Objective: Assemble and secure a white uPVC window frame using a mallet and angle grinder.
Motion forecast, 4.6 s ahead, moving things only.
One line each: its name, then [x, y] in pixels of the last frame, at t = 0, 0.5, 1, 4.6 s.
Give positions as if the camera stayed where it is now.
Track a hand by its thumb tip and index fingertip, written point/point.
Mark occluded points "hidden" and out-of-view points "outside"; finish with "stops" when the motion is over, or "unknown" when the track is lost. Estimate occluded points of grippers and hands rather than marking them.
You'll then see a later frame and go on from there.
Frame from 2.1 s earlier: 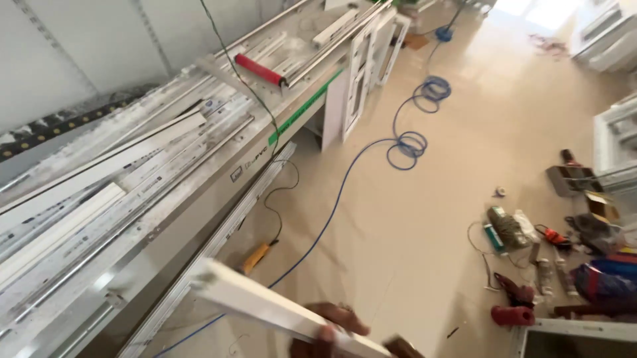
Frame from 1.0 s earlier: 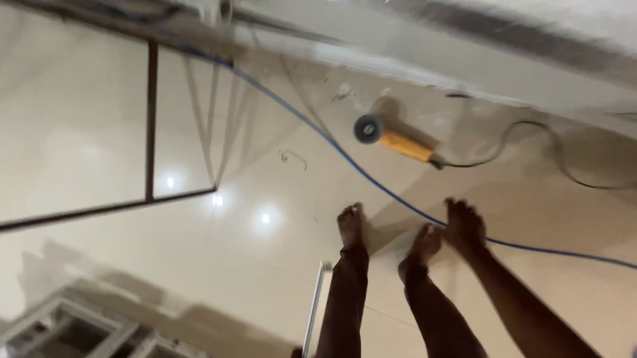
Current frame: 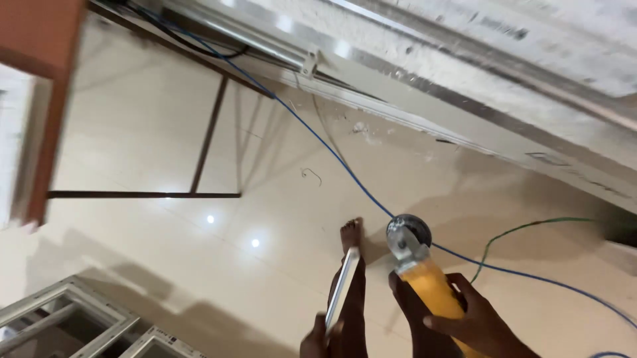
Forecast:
white uPVC glazing bead strip: [340, 293] outside outside outside
yellow angle grinder: [428, 283] outside outside outside
left hand: [339, 342]/[330, 331] outside outside outside
right hand: [425, 319]/[435, 285] outside outside outside

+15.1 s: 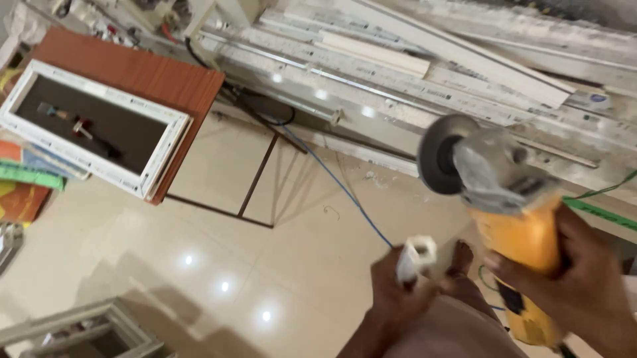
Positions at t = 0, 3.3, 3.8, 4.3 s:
white uPVC glazing bead strip: [414, 263] hidden [186, 305] [74, 283]
yellow angle grinder: [513, 224] [396, 203] stops
right hand: [489, 253]/[510, 220] [376, 229]/[374, 216] [166, 292]/[155, 274] [44, 251]/[45, 249]

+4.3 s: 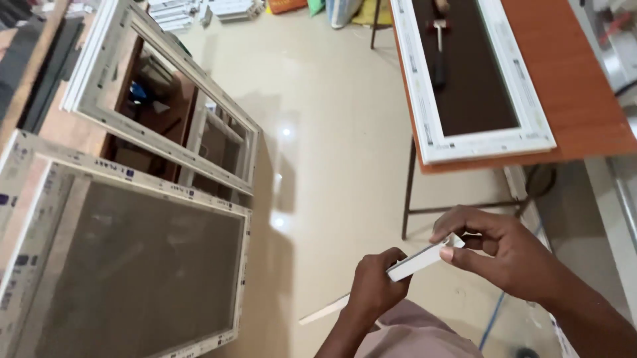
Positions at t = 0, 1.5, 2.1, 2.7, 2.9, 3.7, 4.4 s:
white uPVC glazing bead strip: [398, 271] [501, 12] [491, 9] [467, 49] [460, 66] [473, 110] [447, 31]
white uPVC window frame with glass: [473, 65] [473, 65] [441, 60] [405, 73] [403, 83] [437, 102] [469, 20]
left hand: [405, 266]/[404, 260] outside/[395, 3] [408, 19]/[397, 26] [380, 27]/[379, 30] [372, 40]/[375, 41] [486, 35]/[489, 31] outside
right hand: [443, 250]/[436, 238] [496, 14]/[515, 18] [487, 7]/[504, 12] [459, 43]/[472, 57] [450, 59]/[465, 74] [467, 99]/[479, 112] [425, 18]/[422, 25]

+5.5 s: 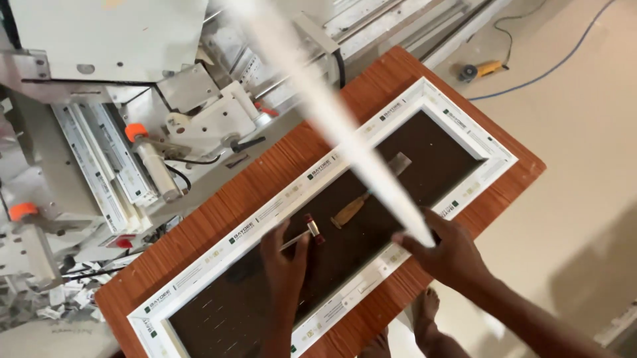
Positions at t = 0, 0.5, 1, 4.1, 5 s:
white uPVC glazing bead strip: [393, 194] [374, 273] [354, 254] [349, 279] [349, 279]
red-headed mallet with black handle: [294, 241] [294, 241] [294, 241] [294, 241] [275, 243]
left hand: [303, 236]/[288, 222] outside outside outside outside
right hand: [402, 230]/[410, 213] [427, 301]/[390, 277] [378, 246]/[364, 233] [418, 135]/[424, 127] [273, 240]/[282, 237]

